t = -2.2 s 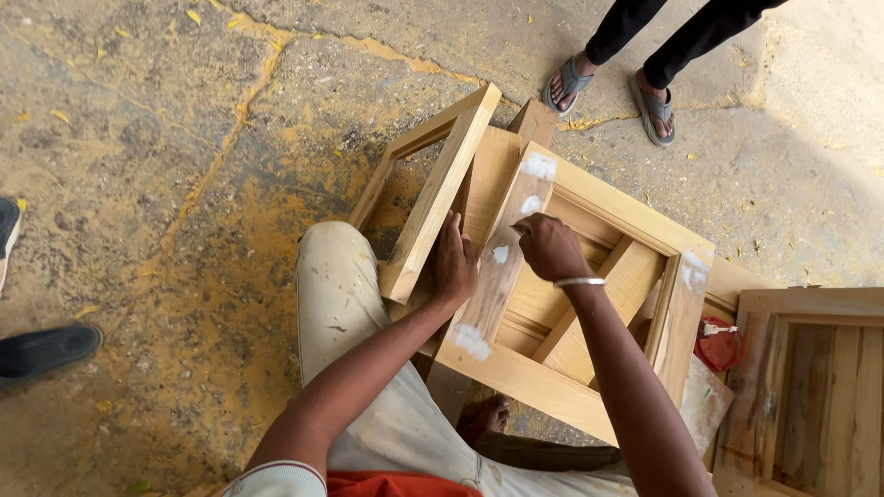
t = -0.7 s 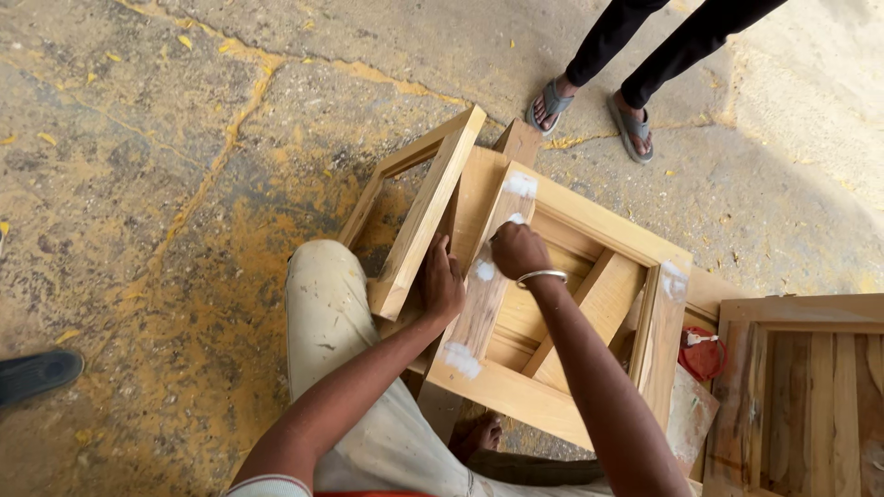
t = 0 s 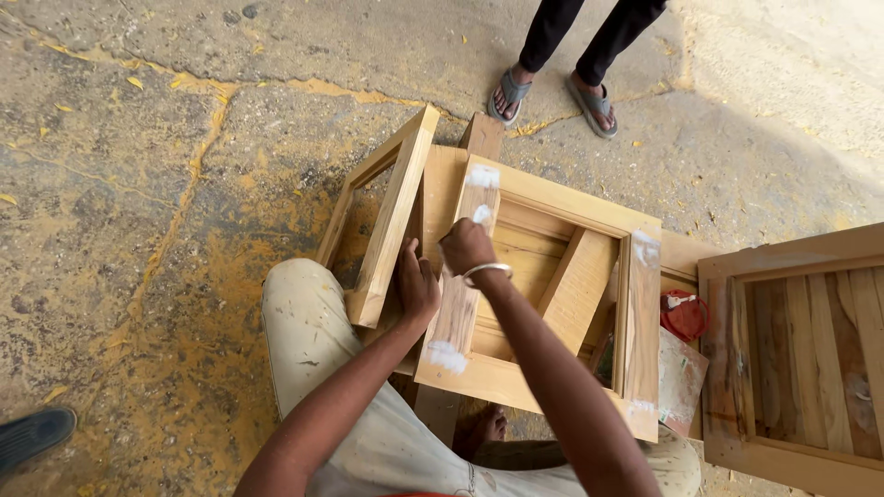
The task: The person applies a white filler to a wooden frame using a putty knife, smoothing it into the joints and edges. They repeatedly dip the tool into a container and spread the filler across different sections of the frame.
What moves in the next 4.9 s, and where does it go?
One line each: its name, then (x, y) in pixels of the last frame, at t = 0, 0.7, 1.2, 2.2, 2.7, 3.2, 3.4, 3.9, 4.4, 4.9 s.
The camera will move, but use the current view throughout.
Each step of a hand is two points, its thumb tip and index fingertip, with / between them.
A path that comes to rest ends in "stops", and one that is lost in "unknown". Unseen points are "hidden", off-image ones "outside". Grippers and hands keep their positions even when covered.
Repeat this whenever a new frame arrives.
square wooden frame with filler patches: (547, 294) (547, 294) (547, 294) (565, 281) (664, 325) (689, 221) (676, 184) (663, 178) (588, 234) (521, 262)
flat metal putty knife: (447, 254) (450, 262) (578, 255) (703, 467) (700, 465) (692, 467) (687, 462) (662, 445) (674, 438) (625, 444)
left hand: (422, 258)/(415, 239) (422, 259)/(415, 240) (428, 248)/(419, 233) (543, 384)/(555, 330) (686, 409)/(652, 337) (772, 211)/(738, 162) (741, 174)/(809, 80) (757, 91)/(818, 66) (654, 142)/(691, 108) (554, 177)/(575, 145)
right hand: (445, 237)/(454, 243) (465, 271)/(452, 264) (576, 259)/(574, 257) (726, 477)/(728, 452) (722, 476)/(722, 457) (718, 475)/(713, 446) (711, 472)/(706, 445) (683, 452)/(673, 435) (695, 448)/(683, 427) (649, 446)/(631, 424)

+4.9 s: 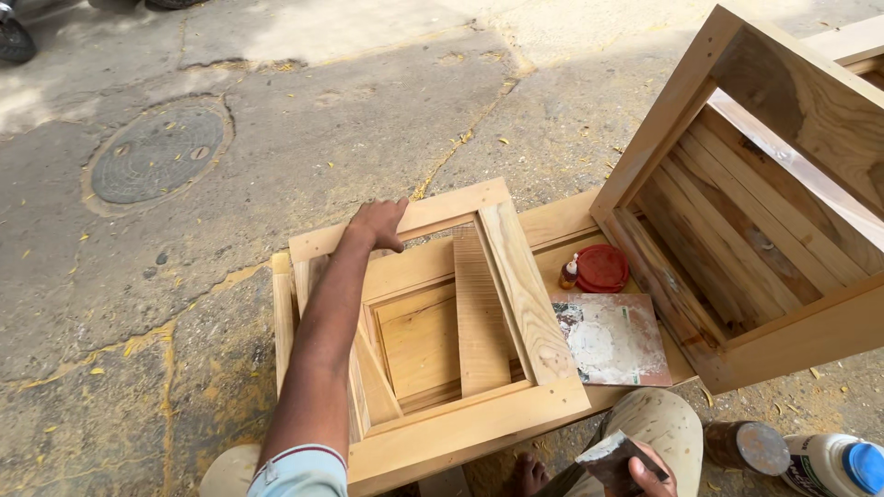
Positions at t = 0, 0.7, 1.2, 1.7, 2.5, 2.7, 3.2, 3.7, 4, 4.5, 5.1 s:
square wooden frame with filler patches: (431, 331) (424, 337) (430, 345) (422, 355) (418, 356) (420, 354) (427, 352) (427, 352) (427, 352) (426, 350) (421, 355)
flat metal putty knife: (616, 461) (637, 443) (662, 372) (605, 340) (629, 359) (686, 355) (635, 415) (681, 432) (596, 423) (581, 422) (573, 412)
left hand: (397, 251)/(399, 214) (437, 285)/(434, 242) (514, 458)/(491, 397) (494, 470)/(478, 413) (497, 463)/(481, 407) (499, 463)/(484, 409) (531, 456)/(508, 387) outside (525, 447)/(489, 385) (494, 424)/(470, 387) (496, 428)/(475, 394)
right hand: (636, 454)/(618, 432) (660, 443)/(646, 420) (659, 373)/(654, 361) (624, 347)/(607, 342) (632, 355)/(613, 356) (685, 360)/(676, 346) (632, 410)/(626, 407) (678, 424)/(670, 423) (599, 427)/(591, 409) (588, 422)/(584, 420) (571, 409)/(576, 418)

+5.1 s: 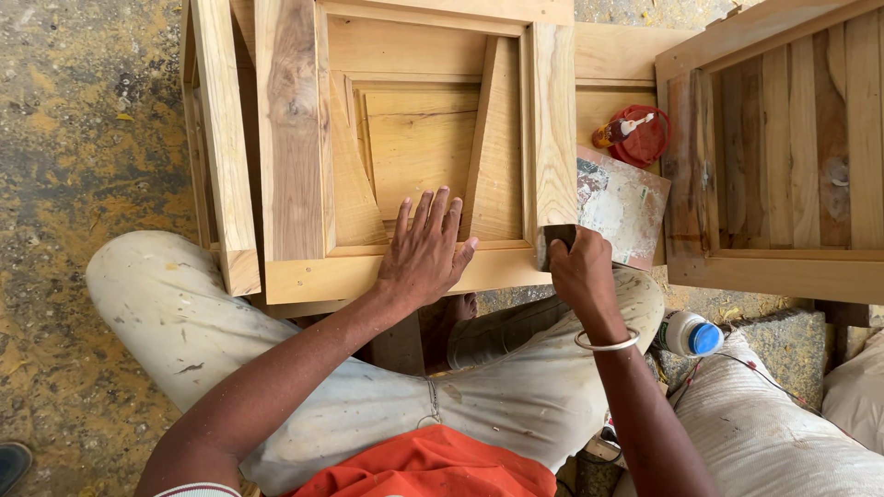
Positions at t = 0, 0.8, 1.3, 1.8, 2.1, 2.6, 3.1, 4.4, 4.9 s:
square wooden frame with filler patches: (417, 138) (424, 143) (431, 134) (433, 135) (427, 139) (426, 142) (426, 141) (435, 164) (435, 157)
flat metal putty knife: (555, 244) (564, 254) (577, 239) (574, 248) (568, 267) (562, 288) (558, 233) (612, 105) (568, 51)
left hand: (471, 244)/(449, 202) (469, 243)/(447, 203) (472, 242)/(449, 201) (469, 242)/(448, 202) (466, 242)/(444, 202) (463, 244)/(442, 204) (464, 239)/(443, 212) (470, 308)/(455, 248) (349, 88)/(269, 41)
right hand: (556, 241)/(554, 250) (582, 261)/(557, 247) (599, 250)/(574, 238) (593, 258)/(570, 250) (583, 276)/(561, 265) (578, 292)/(555, 280) (580, 238)/(551, 230) (607, 100)/(610, 109) (576, 54)/(559, 60)

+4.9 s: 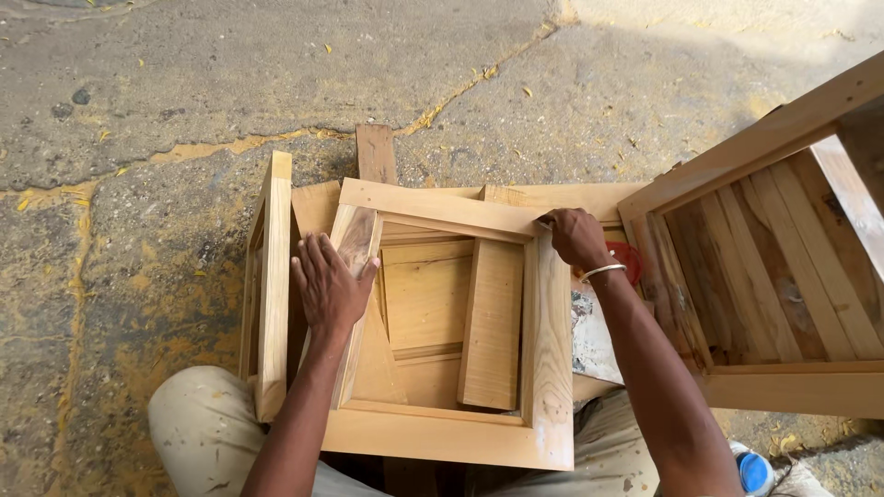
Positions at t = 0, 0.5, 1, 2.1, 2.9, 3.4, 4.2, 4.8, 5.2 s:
flat metal putty knife: (546, 222) (544, 225) (552, 224) (549, 228) (536, 228) (597, 239) (566, 228) (618, 218) (602, 221)
right hand: (552, 224)/(540, 228) (553, 219)/(541, 218) (563, 223)/(552, 221) (568, 229)/(545, 222) (546, 223)/(526, 231) (604, 238)/(584, 244) (573, 232)/(561, 228) (614, 217)/(611, 214) (598, 217)/(600, 216)

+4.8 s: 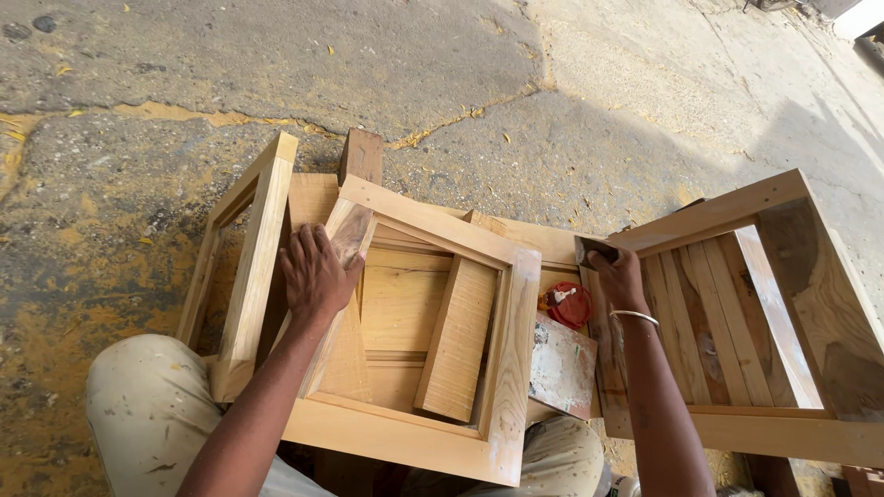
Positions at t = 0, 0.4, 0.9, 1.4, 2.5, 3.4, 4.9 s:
flat metal putty knife: (594, 253) (574, 255) (552, 273) (547, 247) (381, 201) (354, 180) (366, 216)
right hand: (590, 251)/(587, 249) (571, 251)/(573, 251) (554, 266)/(559, 268) (550, 249)/(550, 247) (396, 183)/(398, 188) (363, 186)/(359, 191) (376, 210)/(369, 211)

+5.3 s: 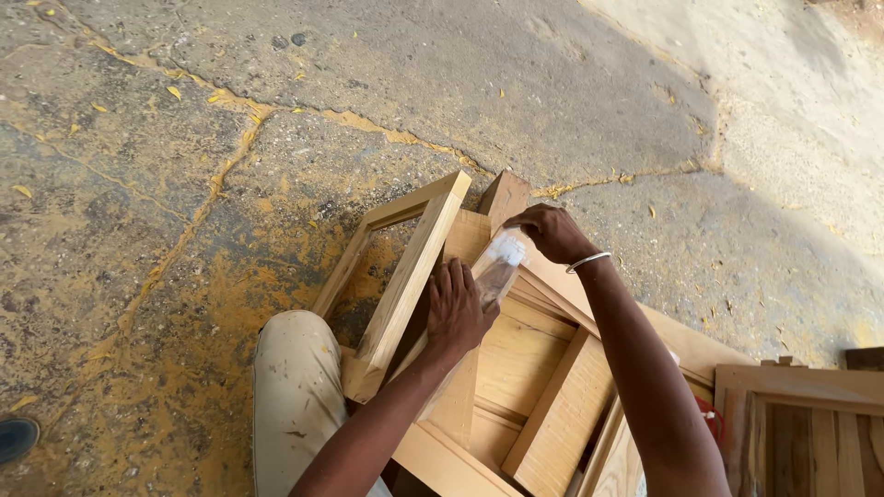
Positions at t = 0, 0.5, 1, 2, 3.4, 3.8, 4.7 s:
square wooden frame with filler patches: (532, 393) (528, 392) (535, 396) (539, 400) (553, 402) (552, 397) (537, 379)
flat metal putty knife: (512, 226) (523, 252) (521, 230) (515, 229) (513, 237) (543, 270) outside
left hand: (497, 304)/(457, 262) (498, 304)/(459, 259) (496, 304)/(458, 261) (497, 306)/(458, 264) (510, 303)/(473, 260) (513, 297)/(474, 258) (496, 279)/(467, 251)
right hand: (524, 229)/(507, 225) (547, 248)/(520, 251) (530, 224)/(527, 232) (526, 239)/(519, 238) (536, 235)/(507, 240) (560, 265)/(545, 267) outside

